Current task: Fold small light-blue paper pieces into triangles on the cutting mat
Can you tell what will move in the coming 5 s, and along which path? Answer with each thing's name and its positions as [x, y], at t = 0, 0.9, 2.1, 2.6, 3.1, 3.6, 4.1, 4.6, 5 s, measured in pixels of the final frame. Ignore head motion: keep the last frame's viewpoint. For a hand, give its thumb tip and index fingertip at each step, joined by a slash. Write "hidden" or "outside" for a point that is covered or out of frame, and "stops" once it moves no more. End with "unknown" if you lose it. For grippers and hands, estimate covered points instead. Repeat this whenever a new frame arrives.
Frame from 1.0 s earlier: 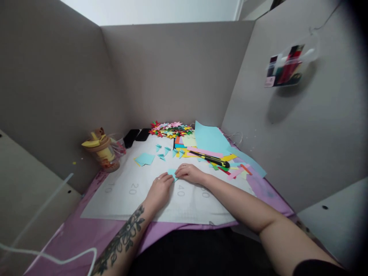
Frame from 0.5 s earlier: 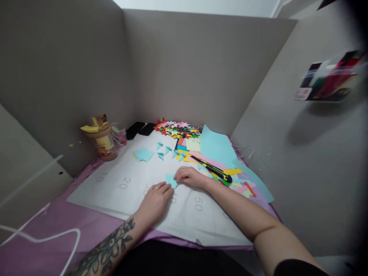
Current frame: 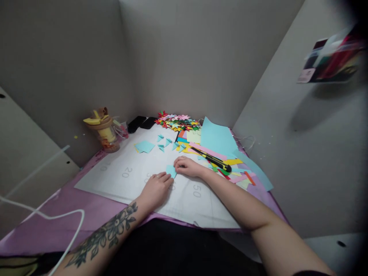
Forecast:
left hand: [167, 185]/[174, 182] [168, 185]/[177, 179] [169, 185]/[176, 181] [169, 186]/[173, 182] [170, 187]/[173, 187] [169, 188]/[171, 188] [161, 181]/[171, 177] [164, 178]/[173, 169] [166, 173]/[171, 163]
right hand: [175, 170]/[177, 172] [175, 168]/[176, 170] [175, 167]/[175, 169] [175, 168]/[175, 168] [178, 164]/[178, 161] [177, 168]/[180, 162] [177, 168]/[178, 164] [178, 170]/[175, 173] [177, 174]/[171, 176]

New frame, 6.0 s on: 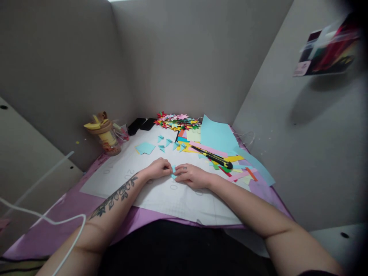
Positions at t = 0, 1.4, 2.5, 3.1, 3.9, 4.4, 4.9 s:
left hand: [172, 171]/[171, 173] [171, 170]/[169, 170] [169, 170]/[169, 168] [168, 172]/[175, 174] [164, 171]/[171, 170] [166, 169]/[167, 170] [169, 169]/[164, 159]
right hand: [181, 181]/[176, 183] [180, 182]/[175, 185] [183, 178]/[175, 175] [179, 182]/[173, 183] [180, 185]/[176, 185] [180, 170]/[178, 170] [177, 169]/[178, 172]

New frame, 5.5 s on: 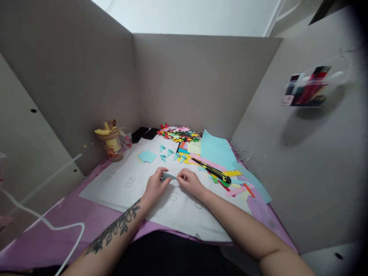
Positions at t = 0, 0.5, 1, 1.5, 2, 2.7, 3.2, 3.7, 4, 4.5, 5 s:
left hand: [169, 178]/[167, 172] [166, 182]/[170, 182] [168, 180]/[169, 176] [169, 181]/[169, 175] [169, 182]/[169, 175] [169, 182]/[169, 175] [169, 180]/[170, 176] [170, 179]/[170, 175] [169, 179]/[169, 173] [169, 180]/[167, 168] [170, 180]/[168, 171]
right hand: [179, 178]/[179, 181] [180, 181]/[176, 180] [179, 181]/[177, 182] [179, 180]/[175, 183] [177, 184]/[175, 184] [179, 180]/[177, 182] [178, 179]/[178, 179] [175, 180]/[175, 179] [175, 181]/[175, 181] [173, 179]/[175, 174] [171, 179]/[174, 173]

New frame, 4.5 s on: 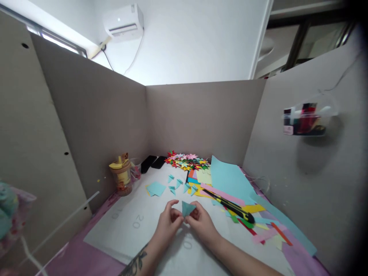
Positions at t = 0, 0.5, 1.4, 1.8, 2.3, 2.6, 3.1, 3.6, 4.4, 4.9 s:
left hand: [182, 218]/[179, 203] [183, 219]/[180, 207] [183, 218]/[179, 203] [183, 219]/[179, 204] [180, 213]/[174, 201] [182, 218]/[179, 204] [181, 213]/[179, 203] [183, 216]/[180, 202] [183, 217]/[185, 217] [185, 219]/[188, 216]
right hand: [187, 217]/[189, 211] [185, 218]/[187, 210] [186, 217]/[189, 213] [191, 210]/[195, 205] [189, 214]/[190, 202] [190, 216]/[188, 210] [191, 219]/[188, 215] [192, 217]/[189, 212] [192, 216]/[191, 210] [191, 214]/[192, 207]

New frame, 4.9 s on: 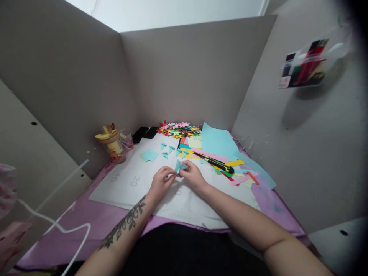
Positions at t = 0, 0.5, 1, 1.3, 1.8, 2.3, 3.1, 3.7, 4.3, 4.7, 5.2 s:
left hand: [174, 175]/[177, 174] [173, 174]/[174, 174] [173, 175]/[173, 174] [173, 175]/[173, 172] [173, 172]/[170, 171] [176, 176]/[174, 176] [176, 176]/[175, 177] [174, 175]/[175, 177] [174, 175]/[175, 179] [174, 176]/[175, 179] [174, 178]/[176, 182]

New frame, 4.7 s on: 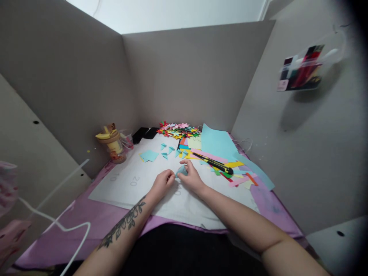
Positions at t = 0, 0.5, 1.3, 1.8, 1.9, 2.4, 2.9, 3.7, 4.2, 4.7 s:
small light-blue paper piece: [181, 171] [182, 172] [179, 167] [182, 164] [187, 163] [178, 171] [176, 173] [175, 172] [173, 174] [170, 178]
left hand: [174, 176]/[175, 180] [174, 179]/[176, 182] [172, 173]/[172, 177] [170, 173]/[170, 176] [168, 172]/[168, 176] [173, 176]/[173, 172] [170, 174]/[169, 167] [172, 173]/[173, 175] [167, 170]/[166, 166] [169, 170]/[166, 163]
right hand: [180, 174]/[180, 164] [179, 174]/[181, 164] [179, 171]/[182, 162] [183, 167]/[188, 160] [185, 165]/[190, 159] [178, 176]/[177, 167] [176, 179]/[175, 169] [177, 175]/[176, 171] [174, 183]/[172, 175] [178, 178]/[173, 173]

